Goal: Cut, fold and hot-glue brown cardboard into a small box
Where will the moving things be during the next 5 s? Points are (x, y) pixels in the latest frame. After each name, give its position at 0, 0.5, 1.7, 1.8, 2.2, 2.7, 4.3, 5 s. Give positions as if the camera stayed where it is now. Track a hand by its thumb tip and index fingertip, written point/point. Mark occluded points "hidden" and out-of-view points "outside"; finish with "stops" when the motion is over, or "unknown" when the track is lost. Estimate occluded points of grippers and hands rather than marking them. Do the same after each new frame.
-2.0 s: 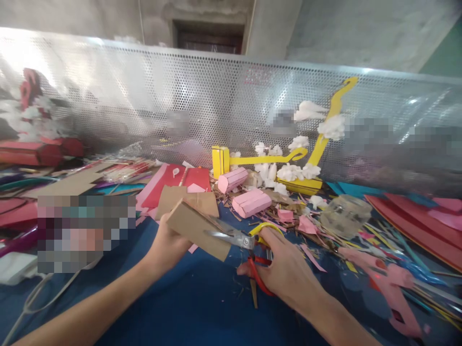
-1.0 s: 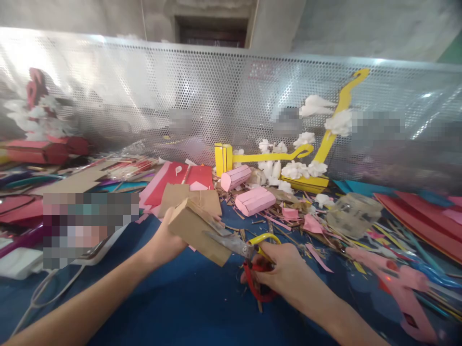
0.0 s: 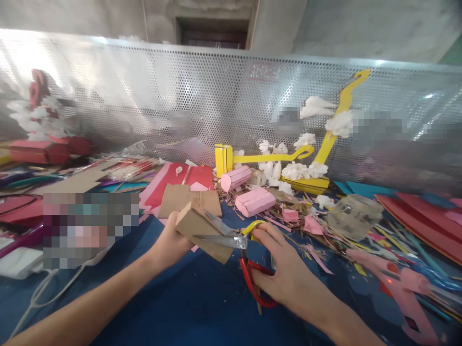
small brown cardboard box: (204, 232) (203, 232) (204, 235) (205, 235) (204, 231) (199, 220) (198, 231) (199, 234)
scissors with red and yellow handles: (243, 244) (241, 246) (239, 245) (239, 245) (243, 243) (259, 241) (242, 245) (242, 247)
left hand: (210, 232)/(216, 226) (212, 233)/(217, 226) (210, 234)/(217, 227) (210, 234)/(218, 226) (211, 231)/(216, 227) (207, 220)/(209, 212) (208, 222)/(217, 223) (211, 232)/(219, 224)
right hand: (250, 262)/(244, 245) (252, 265)/(249, 259) (248, 262)/(241, 247) (249, 262)/(241, 247) (248, 255)/(248, 253) (245, 258)/(255, 240) (253, 260)/(246, 242) (253, 258)/(251, 256)

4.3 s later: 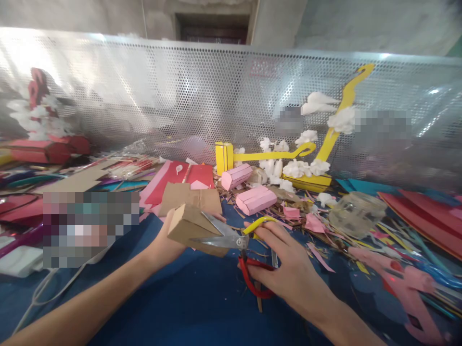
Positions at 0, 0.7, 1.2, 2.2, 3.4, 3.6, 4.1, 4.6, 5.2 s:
left hand: (208, 221)/(217, 221) (211, 231)/(220, 223) (207, 222)/(219, 223) (212, 234)/(219, 223) (210, 232)/(215, 221) (209, 225)/(216, 219) (213, 234)/(219, 223) unknown
right hand: (254, 259)/(247, 241) (255, 257)/(252, 255) (254, 258)/(250, 258) (251, 258)/(242, 241) (240, 271)/(251, 242) (243, 262)/(248, 240) (255, 259)/(248, 253) (250, 258)/(251, 257) (247, 260)/(242, 244)

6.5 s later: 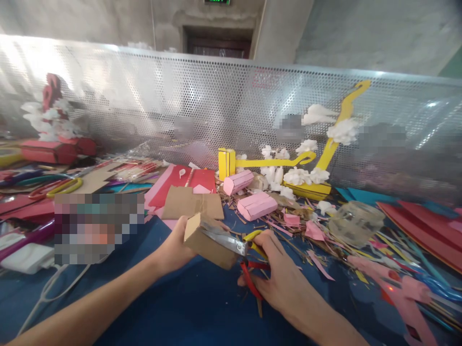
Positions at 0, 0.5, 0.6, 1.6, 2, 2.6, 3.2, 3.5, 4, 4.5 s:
small brown cardboard box: (210, 241) (212, 244) (210, 245) (210, 245) (212, 244) (212, 231) (208, 220) (205, 223) (217, 215) (211, 214)
scissors with red and yellow handles: (245, 250) (242, 249) (240, 250) (243, 251) (248, 243) (257, 234) (267, 240) (266, 239) (266, 240) (260, 244)
left hand: (222, 248)/(226, 234) (224, 255)/(230, 240) (224, 253)/(230, 239) (225, 260)/(229, 241) (222, 251)/(225, 239) (225, 239)/(222, 231) (219, 229)/(218, 218) (214, 228)/(213, 205) (214, 249)/(226, 223) (208, 207)/(215, 210)
right hand: (243, 270)/(247, 251) (249, 263)/(241, 250) (248, 263)/(241, 255) (255, 261)/(247, 251) (261, 255)/(253, 242) (267, 243)/(264, 249) (253, 255)/(262, 246) (251, 255)/(258, 241) (251, 247)/(256, 240) (250, 248)/(249, 244)

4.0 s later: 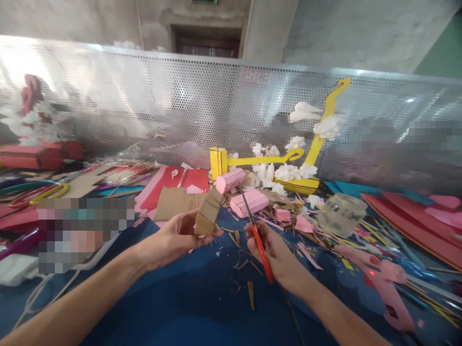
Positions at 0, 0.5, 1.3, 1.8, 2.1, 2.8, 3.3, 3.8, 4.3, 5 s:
small brown cardboard box: (208, 213) (202, 213) (207, 218) (205, 215) (197, 219) (201, 229) (198, 230) (201, 231) (203, 238) (201, 230)
scissors with red and yellow handles: (256, 235) (251, 239) (258, 235) (251, 238) (242, 244) (235, 244) (235, 246) (237, 241) (236, 245) (250, 237)
left hand: (205, 247)/(217, 221) (199, 206)/(206, 209) (199, 215)/(213, 203) (200, 207)/(211, 214) (207, 222)/(208, 216) (212, 230)/(207, 224) (205, 226)/(206, 225) (201, 228)/(203, 228) (201, 237)/(205, 237) (200, 228)/(204, 224)
right hand: (242, 243)/(247, 236) (240, 244)/(240, 240) (240, 243)/(249, 235) (238, 246)/(241, 239) (231, 262)/(238, 251) (235, 261)/(237, 258) (238, 262)/(244, 266) (231, 266)/(239, 244) (242, 260)/(235, 248) (239, 258)/(250, 242)

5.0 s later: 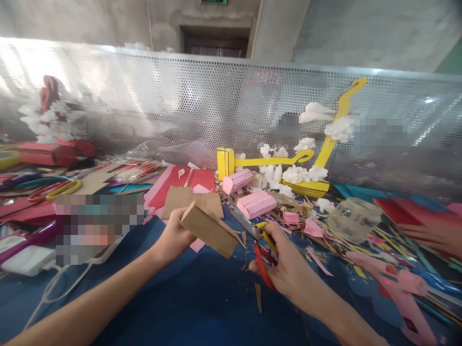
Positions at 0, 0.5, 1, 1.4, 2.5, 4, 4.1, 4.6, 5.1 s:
small brown cardboard box: (209, 230) (209, 235) (208, 235) (208, 234) (210, 239) (211, 239) (211, 240) (213, 241) (213, 247)
scissors with red and yellow handles: (258, 239) (243, 244) (243, 248) (243, 246) (241, 246) (240, 249) (241, 248) (243, 247) (240, 250)
left hand: (208, 227)/(213, 224) (213, 237)/(218, 231) (208, 236)/(215, 232) (212, 237)/(217, 229) (213, 244)/(217, 240) (221, 248)/(226, 235) (221, 249)/(226, 235) (219, 244)/(225, 235) (227, 257)/(230, 245)
right hand: (247, 259)/(258, 244) (249, 261)/(242, 243) (249, 262)/(244, 254) (251, 259)/(245, 252) (252, 261)/(242, 245) (250, 262)/(241, 251) (251, 262)/(242, 253) (241, 267)/(243, 246) (243, 267)/(236, 248)

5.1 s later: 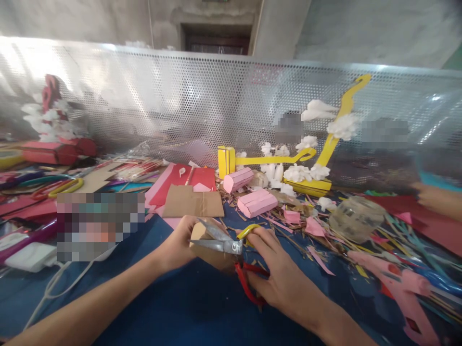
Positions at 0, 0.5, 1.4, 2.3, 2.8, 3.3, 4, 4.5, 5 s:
small brown cardboard box: (213, 245) (212, 242) (212, 237) (209, 238) (210, 239) (207, 222) (198, 214) (194, 220) (203, 232)
scissors with red and yellow handles: (240, 249) (240, 250) (259, 240) (241, 247) (246, 245) (252, 239) (249, 238) (246, 239) (242, 245)
left hand: (226, 256)/(230, 244) (222, 252)/(230, 239) (209, 239)/(219, 230) (218, 244)/(225, 235) (214, 241)/(218, 228) (216, 227)/(219, 222) (209, 216)/(208, 206) (209, 223)/(210, 210) (216, 237)/(216, 225)
right hand: (243, 265)/(236, 247) (248, 264)/(244, 260) (247, 257)/(253, 241) (251, 259)/(243, 251) (250, 252)/(248, 248) (245, 261)/(252, 240) (244, 256)/(249, 240) (254, 255)/(249, 236) (250, 257)/(244, 241)

